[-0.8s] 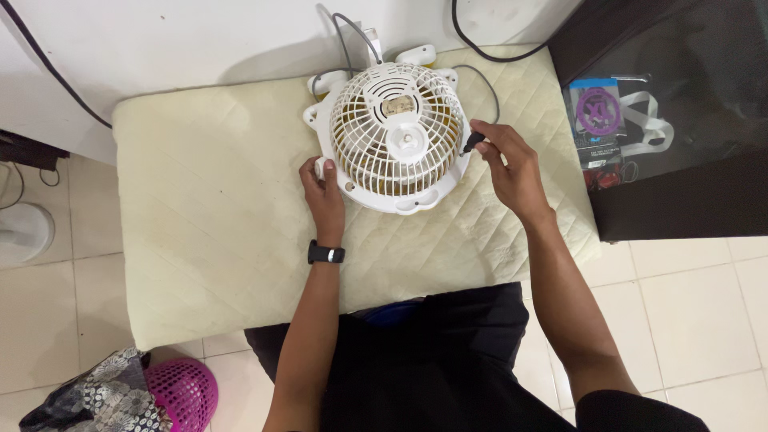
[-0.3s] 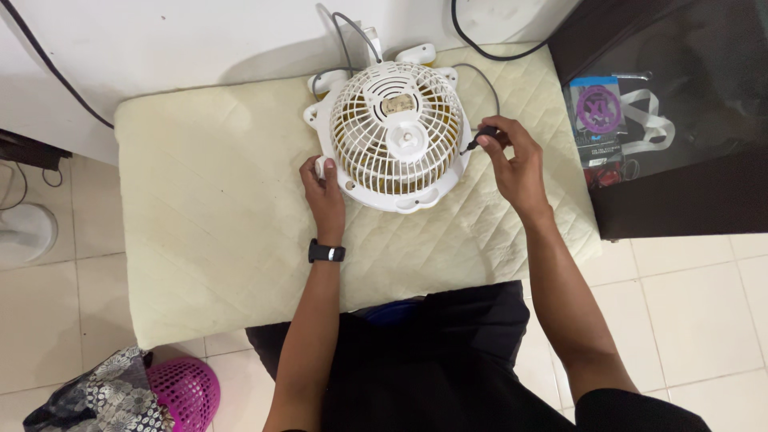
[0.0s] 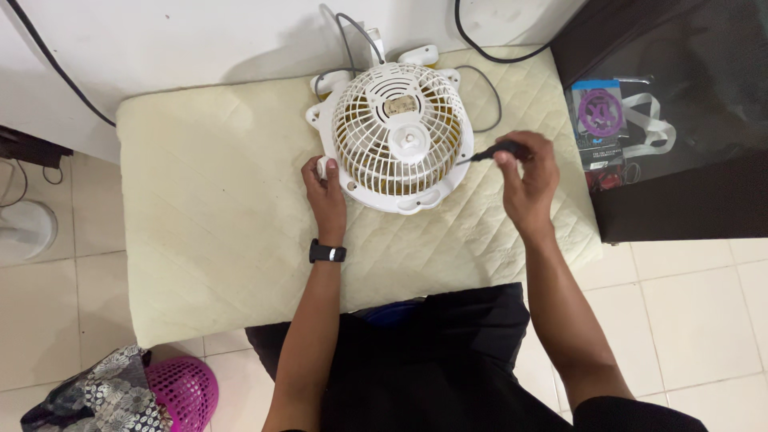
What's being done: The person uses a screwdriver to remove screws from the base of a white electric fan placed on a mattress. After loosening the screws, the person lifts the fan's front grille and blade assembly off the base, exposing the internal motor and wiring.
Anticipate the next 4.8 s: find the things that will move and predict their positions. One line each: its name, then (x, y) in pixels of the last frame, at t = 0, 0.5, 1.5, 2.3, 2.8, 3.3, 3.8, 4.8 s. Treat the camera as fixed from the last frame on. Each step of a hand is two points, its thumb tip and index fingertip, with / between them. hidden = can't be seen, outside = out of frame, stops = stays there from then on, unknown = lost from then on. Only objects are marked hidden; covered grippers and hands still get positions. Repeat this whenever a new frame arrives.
white and yellow electric fan: (396, 134) (397, 134) (399, 134) (395, 133) (410, 138) (420, 135) (416, 136) (433, 136)
black screwdriver: (492, 152) (437, 190) (433, 193) (439, 186) (474, 178) (497, 211) (424, 249) (442, 242)
small white round cap: (323, 168) (322, 168) (324, 167) (324, 167) (367, 205) (364, 221) (326, 179) (223, 150)
gray power cord: (356, 29) (356, 29) (356, 29) (356, 29) (356, 29) (356, 29) (356, 29) (278, 118)
left hand: (331, 163)/(324, 158) (331, 162)/(325, 157) (333, 162)/(325, 156) (334, 162)/(326, 155) (382, 197)/(364, 194) (376, 219)/(370, 207) (336, 167)/(328, 166) (235, 139)/(215, 129)
right hand: (497, 151)/(513, 136) (439, 195)/(440, 176) (431, 197)/(429, 181) (440, 187)/(444, 170) (481, 172)/(484, 160) (502, 182)/(495, 179) (414, 203)/(395, 216) (440, 197)/(416, 217)

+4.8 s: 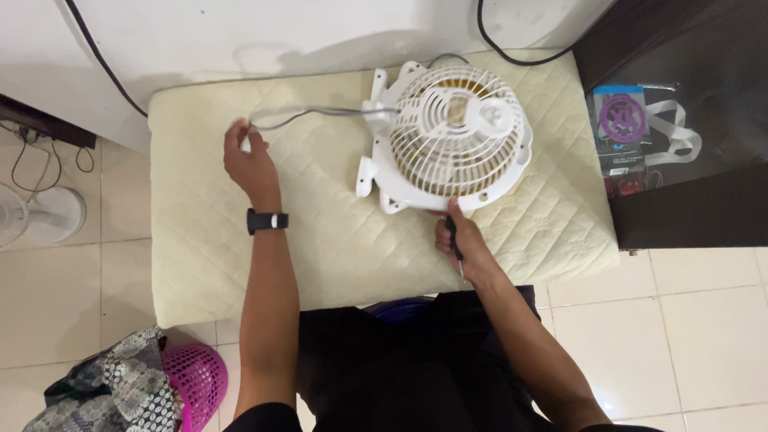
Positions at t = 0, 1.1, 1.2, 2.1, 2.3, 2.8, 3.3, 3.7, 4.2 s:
white and yellow electric fan: (451, 137) (439, 135) (436, 137) (375, 125) (372, 124) (364, 120) (361, 123) (363, 120) (363, 116)
black screwdriver: (455, 242) hidden hidden hidden hidden hidden (438, 89) (453, 99) (470, 151)
small white round cap: (246, 143) (384, 188) (378, 185) (354, 164) (354, 162) (365, 154) (362, 160) (365, 157) (362, 152)
gray power cord: (300, 114) (246, 118) stops
left hand: (257, 133)/(239, 122) (396, 190)/(389, 176) (389, 185)/(382, 174) (369, 166)/(347, 150) (374, 167)/(345, 152) (386, 160)/(365, 149) (377, 169)/(355, 158) (375, 175)/(364, 163) (374, 165)/(355, 150)
right hand: (455, 198)/(430, 217) (519, 164)/(512, 153) (512, 173)/(508, 161) (343, 61)/(371, 44) (339, 62)/(367, 46) (339, 52)/(356, 36) (405, 84)/(413, 61) (420, 86)/(427, 68) (452, 129)/(458, 122)

